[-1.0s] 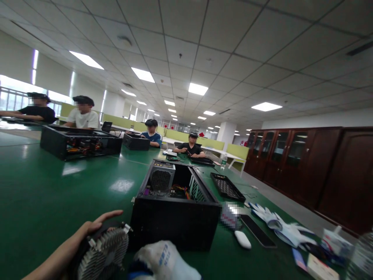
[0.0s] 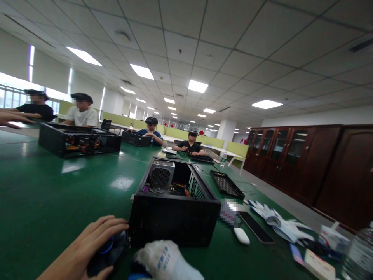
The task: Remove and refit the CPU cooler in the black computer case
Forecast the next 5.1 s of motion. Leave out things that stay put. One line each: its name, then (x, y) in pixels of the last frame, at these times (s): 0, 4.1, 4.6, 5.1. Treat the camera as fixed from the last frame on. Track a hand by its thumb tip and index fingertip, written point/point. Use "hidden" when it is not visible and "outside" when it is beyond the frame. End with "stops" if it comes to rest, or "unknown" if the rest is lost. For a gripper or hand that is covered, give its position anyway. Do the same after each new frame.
round CPU cooler with fan: (109, 250) hidden hidden (98, 180)
right hand: outside/(134, 263) (158, 221)/(150, 213) (162, 220)/(149, 218) (153, 192)/(151, 185)

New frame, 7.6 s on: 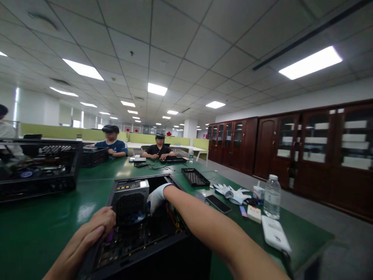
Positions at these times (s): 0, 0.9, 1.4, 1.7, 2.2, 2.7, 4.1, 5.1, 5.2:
open black computer case: hidden (145, 226) (135, 226) (131, 223) (118, 222) (132, 222) (145, 187) (141, 200) (139, 210)
right hand: (153, 218)/(150, 215) (151, 219)/(148, 214) (150, 219)/(147, 216) (151, 204)/(146, 204) unknown

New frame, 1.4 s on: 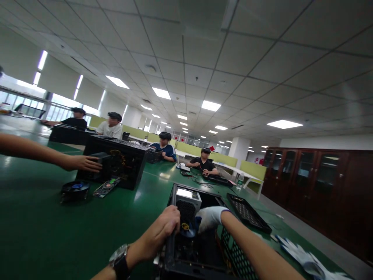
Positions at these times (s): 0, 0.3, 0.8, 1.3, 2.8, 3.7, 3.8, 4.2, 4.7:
round CPU cooler with fan: (188, 228) (188, 228) (188, 228) (188, 228) (188, 228) (188, 228) (188, 228) (188, 228) (156, 263)
open black computer case: (201, 241) (198, 235) (191, 229) (198, 235) (198, 202) (194, 213) (194, 223) (180, 255) (180, 255)
left hand: (178, 218)/(172, 235) (176, 217)/(174, 235) (173, 216)/(174, 235) (158, 203)/(168, 204) (191, 195)/(193, 191) (190, 200)/(183, 202) (188, 207)/(180, 210) unknown
right hand: (201, 239)/(197, 234) (204, 224)/(199, 220) unknown

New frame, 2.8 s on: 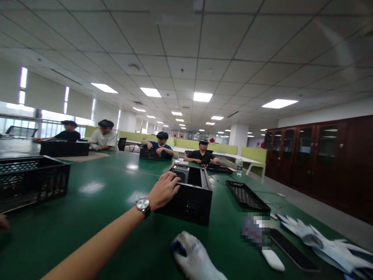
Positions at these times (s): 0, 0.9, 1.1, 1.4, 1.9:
round CPU cooler with fan: (174, 221) (174, 221) (174, 221) (174, 221) (138, 261)
open black computer case: (186, 193) (182, 204) (180, 215) (161, 249) (161, 249)
left hand: (178, 187)/(181, 182) (177, 193)/(171, 196) (173, 199)/(166, 204) unknown
right hand: (179, 255)/(175, 239) (217, 218)/(215, 219) (220, 216)/(216, 216) (214, 228)/(209, 222) (213, 227)/(210, 222)

